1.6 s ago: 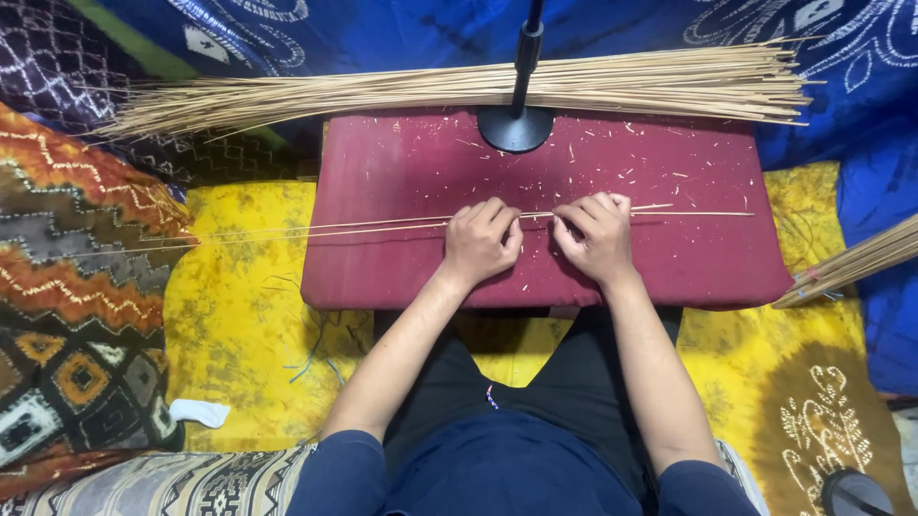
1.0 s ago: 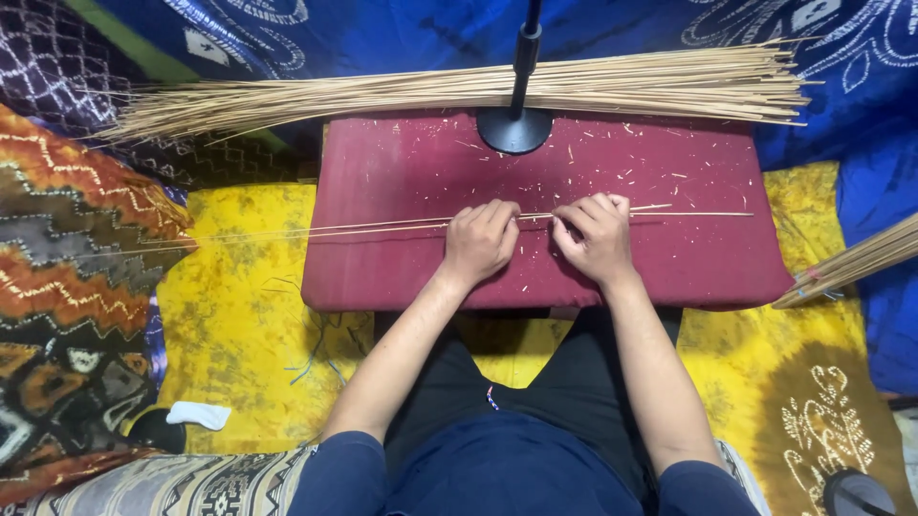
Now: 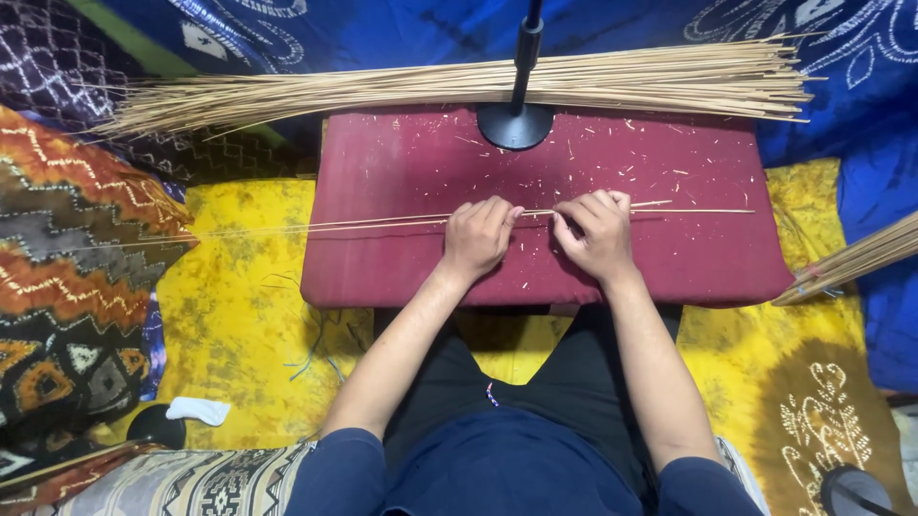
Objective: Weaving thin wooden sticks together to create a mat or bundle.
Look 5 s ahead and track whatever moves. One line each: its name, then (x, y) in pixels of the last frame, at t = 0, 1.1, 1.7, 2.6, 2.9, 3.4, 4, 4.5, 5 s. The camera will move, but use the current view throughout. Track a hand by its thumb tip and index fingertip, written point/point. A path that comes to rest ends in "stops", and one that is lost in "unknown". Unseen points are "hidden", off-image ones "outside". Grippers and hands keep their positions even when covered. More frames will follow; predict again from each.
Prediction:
right hand: (555, 213)/(555, 210) (558, 210)/(552, 212) (573, 208)/(556, 202) (569, 214)/(559, 210) (569, 213)/(559, 209) (559, 215)/(555, 211) (568, 219)/(555, 212) (559, 215)/(554, 213) (573, 213)/(561, 207)

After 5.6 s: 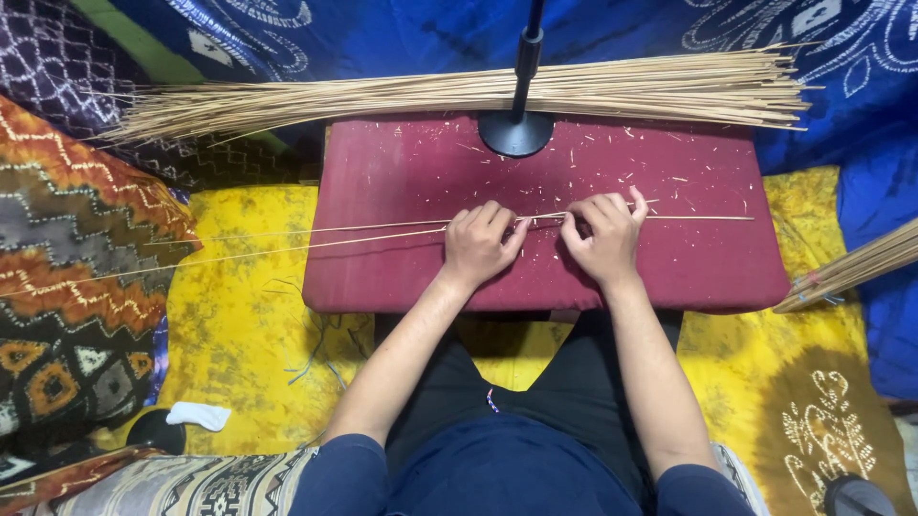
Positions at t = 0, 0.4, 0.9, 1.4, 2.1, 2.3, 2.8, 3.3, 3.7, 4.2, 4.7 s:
long thin wooden stick: (359, 239) (359, 241) (359, 246) (359, 252) (352, 247) (345, 243) (337, 225) (351, 241) stops
right hand: (567, 214)/(569, 213) (582, 214)/(574, 208) (570, 202)/(582, 196) (602, 189)/(632, 166) (655, 192)/(654, 178) (616, 197)/(613, 185) (566, 218)/(560, 213) (639, 192)/(662, 182) (628, 190)/(648, 180) (615, 195)/(637, 187) (613, 195)/(634, 186)

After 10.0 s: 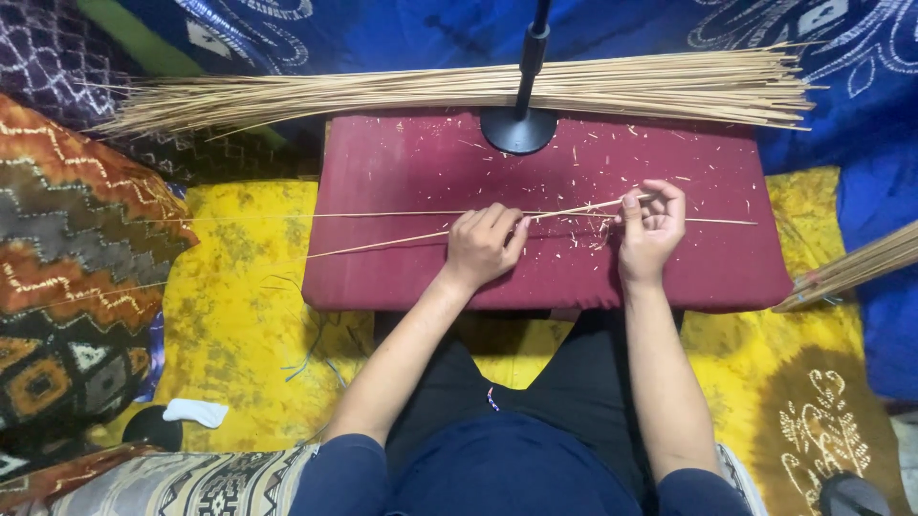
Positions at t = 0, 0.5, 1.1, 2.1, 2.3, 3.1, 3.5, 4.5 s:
right hand: (629, 192)/(649, 182) (628, 193)/(648, 182) (578, 202)/(584, 202) (552, 220)/(548, 221) (554, 220)/(548, 221) (551, 221)/(546, 223) (550, 221)/(545, 223) (563, 220)/(550, 219)

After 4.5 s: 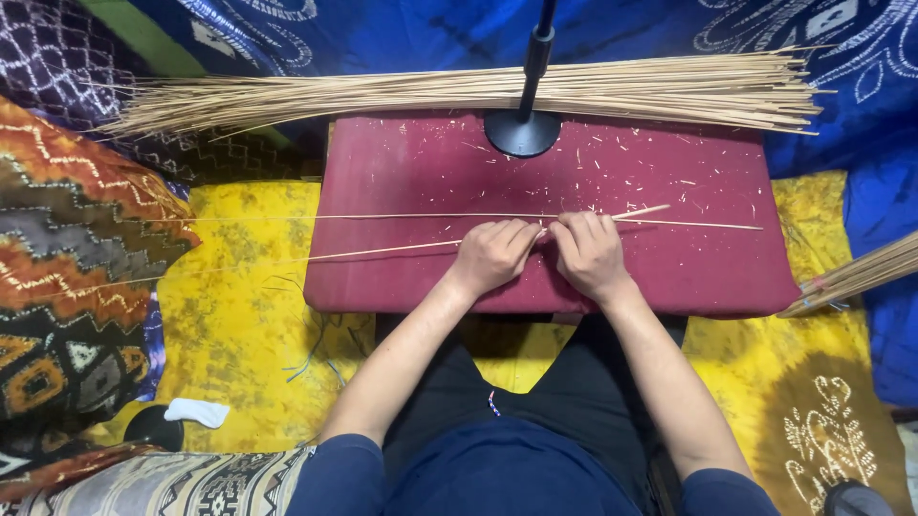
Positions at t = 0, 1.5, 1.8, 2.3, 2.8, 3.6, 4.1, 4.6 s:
long thin wooden stick: (359, 254) (360, 256) (360, 257) (360, 258) (361, 259) (357, 255) (365, 252) (373, 233)

